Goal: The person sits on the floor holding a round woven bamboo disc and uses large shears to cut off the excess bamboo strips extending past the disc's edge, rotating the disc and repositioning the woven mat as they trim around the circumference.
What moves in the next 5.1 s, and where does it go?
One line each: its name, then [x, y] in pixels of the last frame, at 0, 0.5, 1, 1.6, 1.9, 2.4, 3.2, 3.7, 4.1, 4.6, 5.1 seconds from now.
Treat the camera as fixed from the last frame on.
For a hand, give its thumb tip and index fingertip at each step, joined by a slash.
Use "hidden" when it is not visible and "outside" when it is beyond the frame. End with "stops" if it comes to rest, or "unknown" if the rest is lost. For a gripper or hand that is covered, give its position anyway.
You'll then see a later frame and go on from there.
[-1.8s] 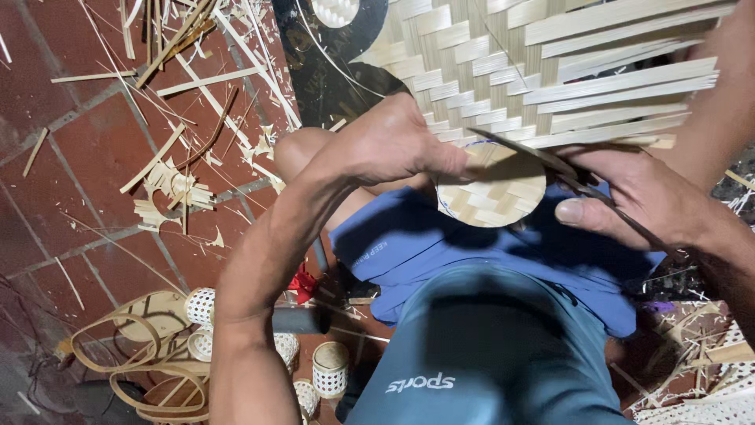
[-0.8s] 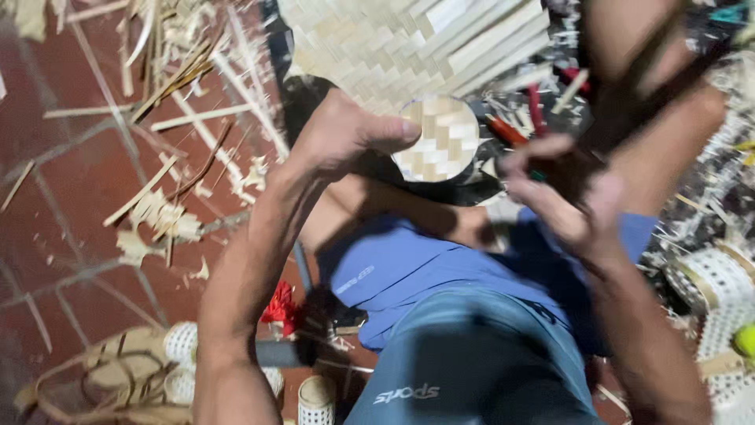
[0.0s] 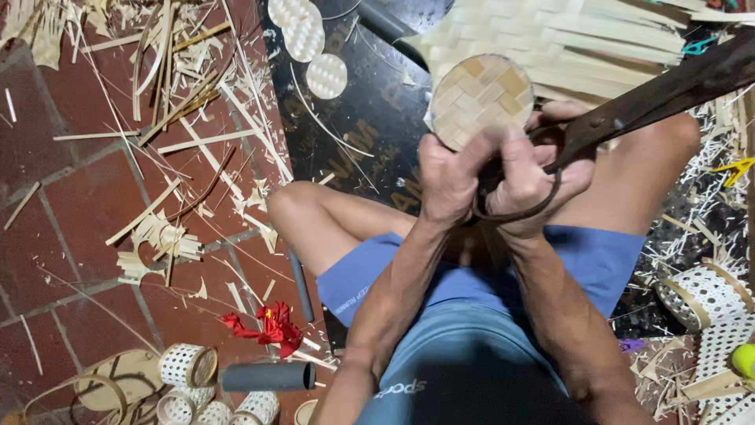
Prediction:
large dark metal shears: [602, 123] [558, 126] [492, 202] [484, 194] [483, 193] [486, 193] [497, 204] [507, 192] [491, 199] [494, 195] [506, 199]
round woven bamboo template disc with blue-marked edge: [481, 103] [417, 85] [407, 133] [425, 166] [425, 173] [425, 179] [433, 190] [456, 168] [433, 183] [435, 181] [447, 191]
woven bamboo mat: [543, 47] [461, 32] [496, 73] [533, 104] [536, 105] [555, 109] [562, 137] [587, 128] [555, 125] [555, 133] [600, 127]
left hand: [491, 138]/[494, 123] [422, 92]/[418, 74] [418, 145]/[418, 119] [431, 178]/[439, 159] [429, 182]/[440, 159] [430, 191]/[442, 163] [438, 203]/[455, 178] [459, 179]/[474, 162] [437, 192]/[456, 170] [436, 195]/[453, 171] [446, 204]/[459, 188]
right hand: [512, 133]/[549, 113] [488, 161]/[509, 125] [518, 230]/[471, 213] [499, 229]/[466, 213] [498, 224]/[466, 211] [490, 225]/[467, 214] [504, 232]/[483, 229] [546, 214]/[471, 212] [543, 237]/[466, 216] [515, 247]/[470, 208] [526, 242]/[489, 227]

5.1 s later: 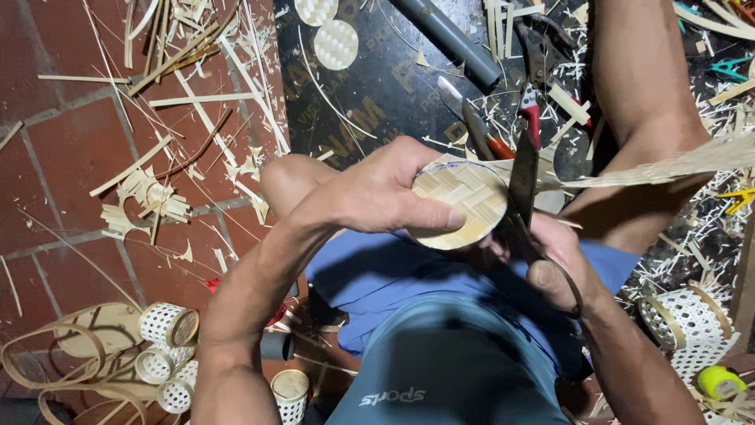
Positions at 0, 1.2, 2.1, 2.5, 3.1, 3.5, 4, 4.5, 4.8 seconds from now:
large dark metal shears: [518, 218] [505, 216] [462, 165] [476, 160] [433, 197] [444, 194] [448, 200] [461, 195] [444, 197]
round woven bamboo template disc with blue-marked edge: [457, 204] [420, 215] [396, 226] [371, 183] [359, 205] [377, 203] [373, 200] [374, 209] [374, 212]
woven bamboo mat: [649, 171] [538, 138] [358, 132] stops
left hand: [454, 219]/[470, 202] [413, 238]/[425, 221] [387, 245]/[408, 225] [343, 218]/[363, 163] [360, 207]/[366, 181] [381, 205]/[386, 179] [377, 203]/[386, 177] [380, 214]/[390, 187] [379, 216]/[388, 191]
right hand: [535, 271]/[493, 242] [503, 259]/[492, 218] [442, 225]/[438, 172] [410, 195]/[425, 162] [420, 241]/[409, 187] [427, 241]/[419, 179] [436, 241]/[420, 194] [450, 237]/[429, 192] [443, 236]/[420, 180]

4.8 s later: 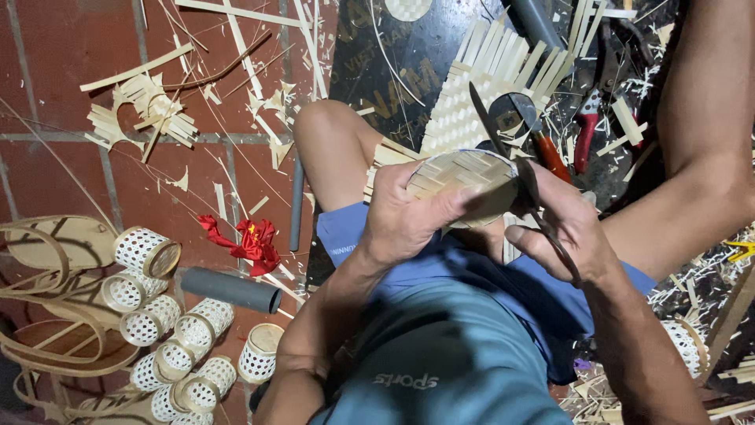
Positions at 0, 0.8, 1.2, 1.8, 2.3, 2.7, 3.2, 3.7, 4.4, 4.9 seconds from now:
large dark metal shears: [527, 189] [558, 118] [632, 113] [621, 197] [634, 198] [638, 185] [731, 240] [710, 309] [633, 300] [624, 287]
round woven bamboo template disc with blue-marked edge: [462, 188] [466, 165] [538, 131] [559, 188] [563, 191] [567, 179] [655, 202] [621, 293] [576, 285] [577, 284]
woven bamboo mat: [462, 109] [462, 109] [462, 109] [462, 109] [471, 119] [475, 115] [539, 106] [672, 259] [648, 261] [655, 256]
left hand: [471, 193]/[482, 169] [444, 154]/[471, 155] outside [417, 202]/[426, 179] [457, 181]/[450, 159] [455, 179]/[451, 143] [457, 140]/[437, 157] [558, 261]/[540, 269] [539, 271]/[536, 276] [541, 265]/[549, 276]
right hand: [513, 228]/[507, 165] [499, 163]/[516, 128] [572, 136]/[587, 117] [582, 196]/[592, 184] [590, 200]/[602, 184] [595, 190]/[605, 175] [674, 226]/[692, 204] [665, 312]/[678, 294] [606, 298]/[637, 280] [601, 295]/[636, 272]

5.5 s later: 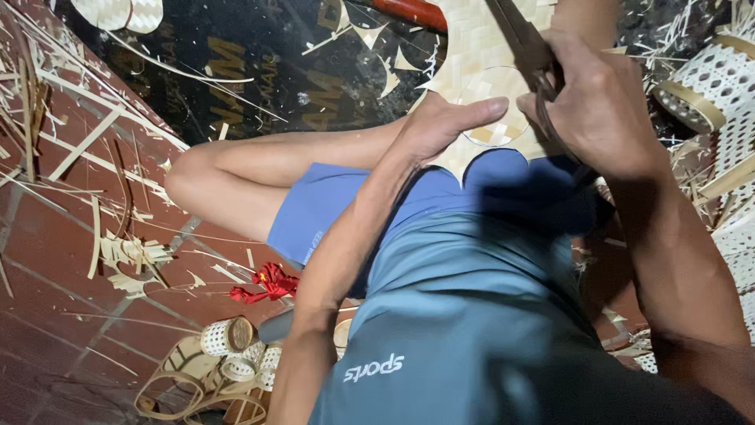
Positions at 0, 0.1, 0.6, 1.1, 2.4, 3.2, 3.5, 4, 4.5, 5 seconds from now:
large dark metal shears: [537, 65] [536, 62] [494, 63] [444, 65] [337, 177] [333, 190] [342, 182] [337, 128] [310, 43] [319, 31]
round woven bamboo template disc with blue-marked edge: [495, 106] [497, 105] outside [373, 13] [281, 135] [276, 168] [269, 180] [266, 131] [218, 71] [197, 76]
woven bamboo mat: [478, 41] [476, 38] outside outside [106, 150] [116, 185] [98, 195] [56, 136] outside outside
left hand: [499, 107]/[501, 95] [501, 105]/[498, 101] [396, 14]/outside [359, 32]/outside [282, 162]/[289, 136] [269, 185]/[266, 161] [261, 195]/[250, 161] [255, 149]/[266, 113] [206, 85]/[222, 51] [187, 87]/[197, 45]
right hand: [519, 96]/[538, 47] [522, 95]/[540, 40] [605, 61]/[616, 13] [442, 152]/[430, 40] [348, 247]/[343, 184] [342, 252]/[333, 181] [351, 250]/[358, 183] [336, 188]/[346, 146] [310, 112]/[323, 80] [333, 103]/[314, 34]

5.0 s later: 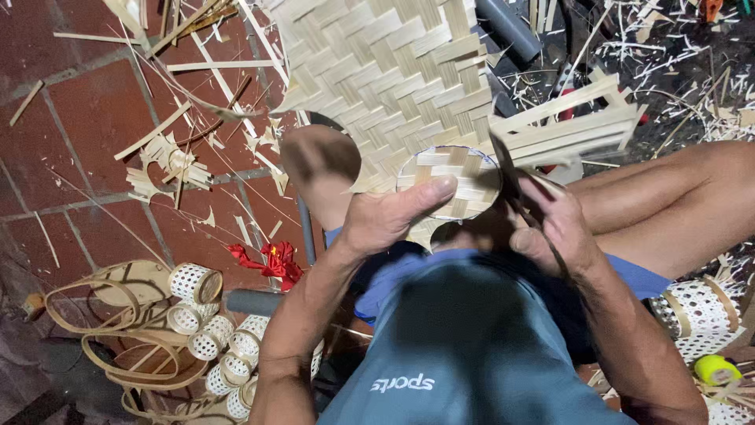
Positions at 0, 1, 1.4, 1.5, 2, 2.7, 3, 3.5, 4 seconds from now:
large dark metal shears: [517, 195] [515, 197] [515, 197] [513, 198] [511, 205] [497, 191] [501, 185] [514, 68] [608, 72]
round woven bamboo template disc with blue-marked edge: [449, 182] [442, 188] [440, 195] [436, 195] [429, 200] [422, 197] [409, 180] [407, 133] [452, 74]
woven bamboo mat: [395, 71] [427, 70] [459, 71] [463, 76] [499, 82] [524, 84] [510, 60] [441, 5] outside
left hand: [445, 187]/[457, 165] [439, 191]/[457, 174] [435, 197]/[458, 188] [436, 197]/[461, 186] [429, 204]/[439, 181] [419, 203]/[394, 196] [409, 181]/[397, 172] [405, 136]/[425, 100] [359, 139]/[381, 103]
right hand: [514, 244]/[499, 181] [508, 233]/[502, 194] [507, 234]/[514, 213] [509, 238]/[511, 212] [501, 239]/[509, 220] [497, 222]/[484, 199] [511, 221]/[497, 184] [464, 138]/[487, 98] [490, 98]/[533, 65]

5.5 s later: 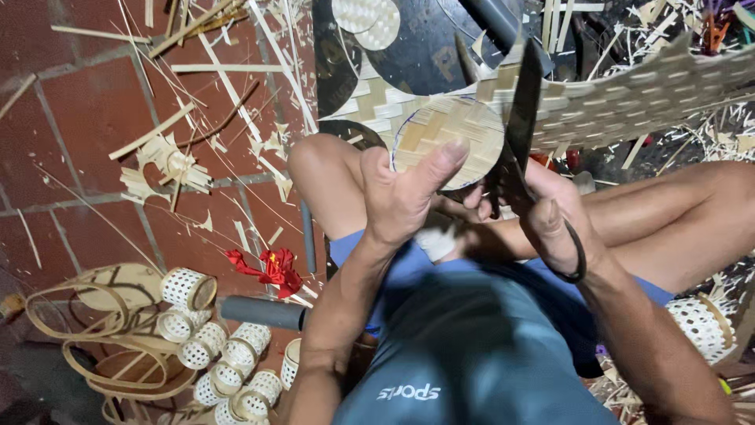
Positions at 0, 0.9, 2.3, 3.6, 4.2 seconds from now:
large dark metal shears: [513, 165] [560, 164] [545, 177] [546, 201] [548, 202]
round woven bamboo template disc with blue-marked edge: [448, 143] [493, 144] [479, 169] [475, 203] [460, 208]
woven bamboo mat: [613, 100] [715, 140] [692, 151] [525, 145] [525, 145]
left hand: [456, 149]/[470, 147] [504, 154]/[516, 135] [488, 181]/[504, 157] [480, 217]/[493, 196] [466, 230]/[495, 204]
right hand: [555, 215]/[476, 168] [595, 219]/[509, 175] [558, 219]/[516, 204] [543, 233]/[528, 201] [537, 235]/[526, 192]

